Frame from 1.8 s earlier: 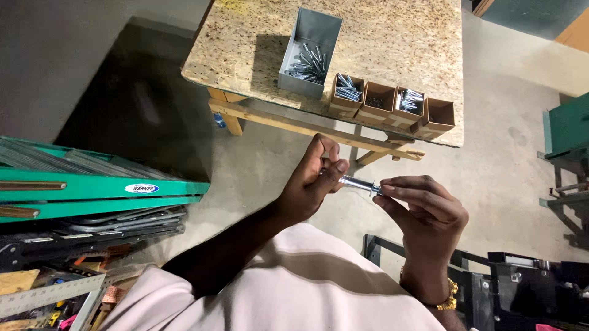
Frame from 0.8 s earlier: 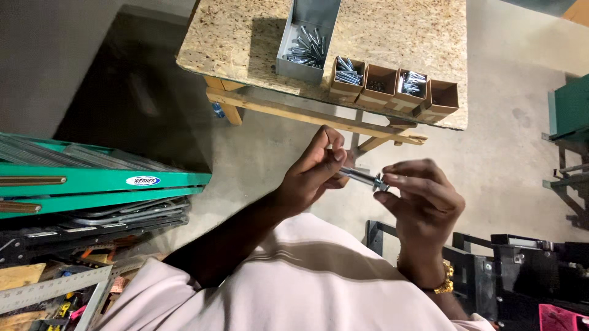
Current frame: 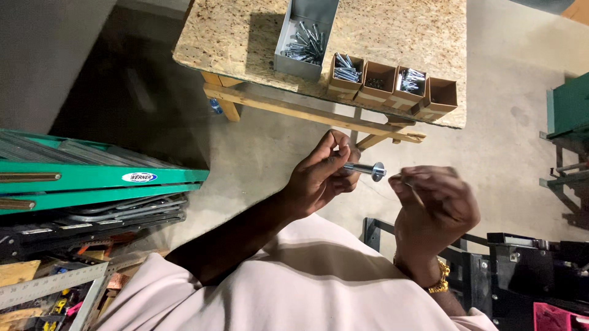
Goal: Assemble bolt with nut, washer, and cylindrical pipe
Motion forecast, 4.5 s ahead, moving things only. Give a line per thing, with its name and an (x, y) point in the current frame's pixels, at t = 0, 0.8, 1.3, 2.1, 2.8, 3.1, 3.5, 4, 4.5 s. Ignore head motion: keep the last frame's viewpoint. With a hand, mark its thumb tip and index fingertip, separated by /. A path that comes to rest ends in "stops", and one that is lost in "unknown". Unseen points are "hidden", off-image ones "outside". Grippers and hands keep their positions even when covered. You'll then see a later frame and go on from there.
steel bolt with sleeve, washer and nut: (361, 168) (369, 174) (364, 171) (365, 181) (361, 180) (358, 176) (355, 178) stops
left hand: (346, 149)/(345, 149) (353, 153)/(350, 150) (350, 150)/(344, 149) (347, 165)/(340, 163) (345, 166)/(338, 167) (340, 162)/(333, 163) (340, 165)/(333, 166) (336, 163)/(330, 164) (337, 161)/(328, 163)
right hand: (392, 176)/(417, 177) (380, 186)/(400, 174) (383, 176)/(391, 172) (402, 191)/(393, 190) (400, 182)/(385, 202) (408, 184)/(386, 188) (403, 186)/(384, 188) (393, 178)/(375, 182) (388, 172)/(369, 190)

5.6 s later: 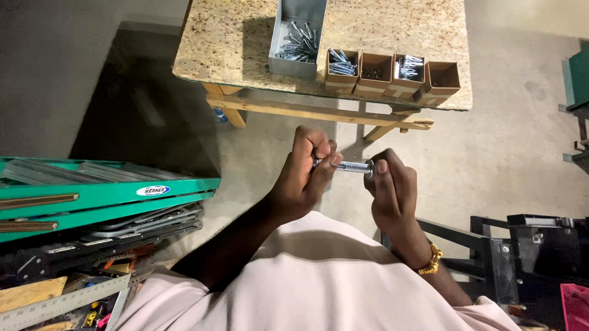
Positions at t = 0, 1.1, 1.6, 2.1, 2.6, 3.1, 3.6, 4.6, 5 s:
steel bolt with sleeve, washer and nut: (349, 166) (352, 169) (355, 170) (362, 170) (382, 170) (409, 173) (320, 110) hidden hidden
left hand: (334, 154)/(326, 155) (335, 156)/(328, 158) (340, 161)/(330, 161) (348, 160)/(339, 163) (375, 166)/(368, 162) (399, 178)/(396, 169) (308, 112)/(307, 110) (344, 69)/(346, 62) (341, 70)/(341, 72)
right hand: (386, 162)/(370, 178) (385, 172)/(371, 175) (388, 172)/(375, 182) (396, 163)/(383, 185) (413, 162)/(401, 185) (442, 171)/(428, 185) (412, 169)/(405, 158) (418, 123)/(406, 118) (440, 117)/(424, 115)

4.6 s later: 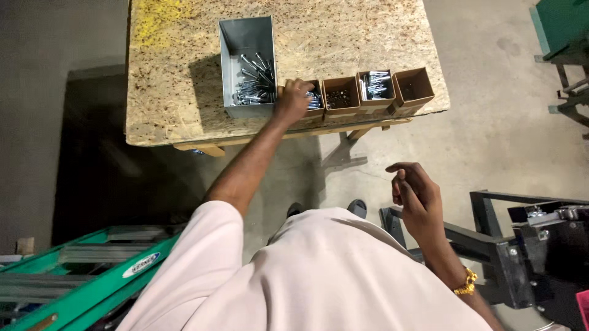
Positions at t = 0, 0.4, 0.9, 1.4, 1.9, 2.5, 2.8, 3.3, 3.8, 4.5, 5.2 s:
steel bolt: hidden (289, 86) (405, 151) (446, 169) (469, 172) (432, 153) (409, 158) (389, 175) (429, 186) (538, 217) (533, 195)
cylindrical metal sleeve: hidden hidden hidden hidden hidden (400, 118) (390, 149) (380, 168) hidden hidden hidden
left hand: (310, 97)/(311, 89) (308, 97)/(308, 98) (407, 141)/(403, 132) (365, 83)/(370, 81) (364, 77)/(365, 81) (399, 114)/(400, 102) (410, 155)/(411, 147) (399, 177)/(403, 171) (444, 176)/(451, 141) (400, 91)/(399, 94) (414, 93)/(410, 90)
right hand: (401, 177)/(387, 171) (423, 165)/(407, 163) (411, 151)/(401, 141) (449, 174)/(440, 162) (475, 174)/(469, 171) (434, 154)/(434, 153) (411, 158)/(410, 159) (394, 174)/(394, 173) (435, 181)/(419, 174) (538, 212)/(532, 210) (535, 189)/(524, 185)

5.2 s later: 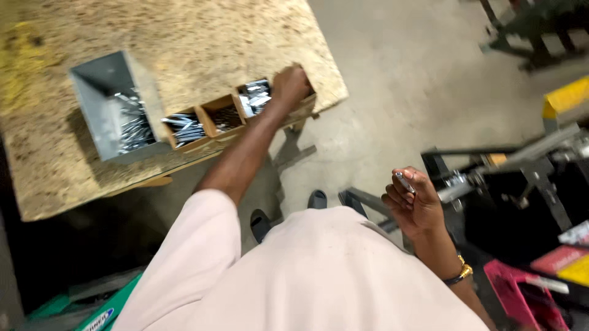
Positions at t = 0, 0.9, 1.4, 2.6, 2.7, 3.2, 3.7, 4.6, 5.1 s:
steel bolt: (405, 182) (297, 172) (297, 181) (322, 187) (322, 187) (267, 197) (175, 268) (219, 287) (243, 279)
small metal washer: hidden (280, 166) (292, 175) (321, 186) (320, 185) hidden hidden hidden hidden
small metal nut: hidden hidden hidden hidden hidden (222, 197) (153, 282) (217, 287) (242, 279)
left hand: (306, 85)/(302, 83) (269, 190)/(273, 178) (242, 121)/(240, 119) (247, 103)/(245, 103) (249, 102)/(245, 101) (225, 204)/(224, 194) (162, 289)/(150, 282) (202, 323)/(185, 303) (222, 317)/(187, 281)
right hand: (406, 176)/(395, 174) (301, 157)/(279, 159) (296, 174)/(286, 170) (324, 183)/(315, 180) (324, 183)/(315, 180) (270, 198)/(266, 194) (181, 261)/(186, 252) (235, 273)/(233, 263) (240, 284)/(242, 282)

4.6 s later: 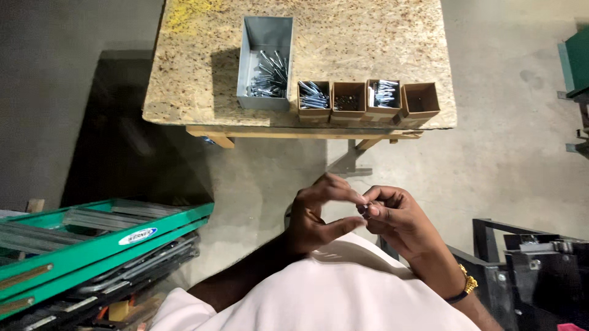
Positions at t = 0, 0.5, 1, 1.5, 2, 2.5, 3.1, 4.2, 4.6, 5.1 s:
steel bolt: (364, 210) (389, 211) (388, 207) (380, 208) (377, 206) (375, 204) (380, 205) (378, 207) (374, 201) (270, 94)
small metal nut: (363, 210) (388, 211) (387, 207) (379, 209) (375, 205) (369, 200) (376, 202) (372, 205) hidden hidden
left hand: (366, 223)/(362, 200) (387, 224)/(367, 184) (396, 223)/(364, 177) (378, 217)/(358, 180) (381, 213)/(349, 176) (375, 210)/(344, 175) (378, 212)/(361, 185) (372, 214)/(359, 187) (370, 204)/(367, 186) (267, 88)/(264, 86)
right hand: (366, 210)/(359, 205) (389, 212)/(383, 215) (397, 203)/(385, 209) (388, 202)/(374, 210) (379, 198)/(372, 207) (379, 187)/(380, 199) (383, 188)/(381, 203) (382, 190)/(383, 203) (378, 178)/(373, 195) (377, 172)/(365, 164)

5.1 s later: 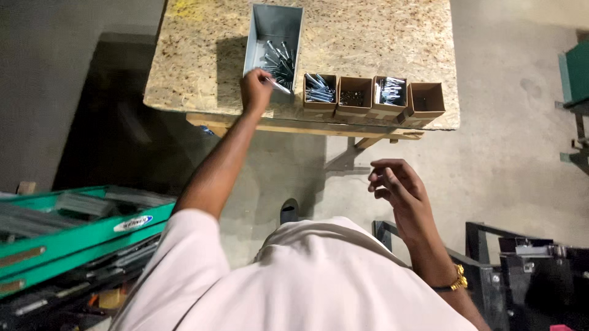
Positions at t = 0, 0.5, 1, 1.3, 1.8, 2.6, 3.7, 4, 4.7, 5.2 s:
steel bolt: hidden hidden hidden (326, 79) (412, 167) (503, 237) (426, 202) (433, 206) (530, 246) (554, 257)
left hand: (275, 81)/(272, 78) (293, 75)/(289, 71) (315, 82)/(314, 79) (321, 87)/(323, 88) (393, 191)/(388, 187) (382, 83)/(386, 83) (433, 200)/(431, 185) (454, 224)/(459, 168) (410, 102)/(414, 107) (405, 99)/(406, 103)
right hand: (386, 170)/(373, 162) (391, 172)/(378, 171) (387, 177)/(372, 176) (385, 175)/(374, 169) (415, 163)/(394, 159) (501, 243)/(473, 237) (436, 188)/(423, 189) (448, 193)/(424, 191) (542, 243)/(527, 250) (565, 251)/(560, 271)

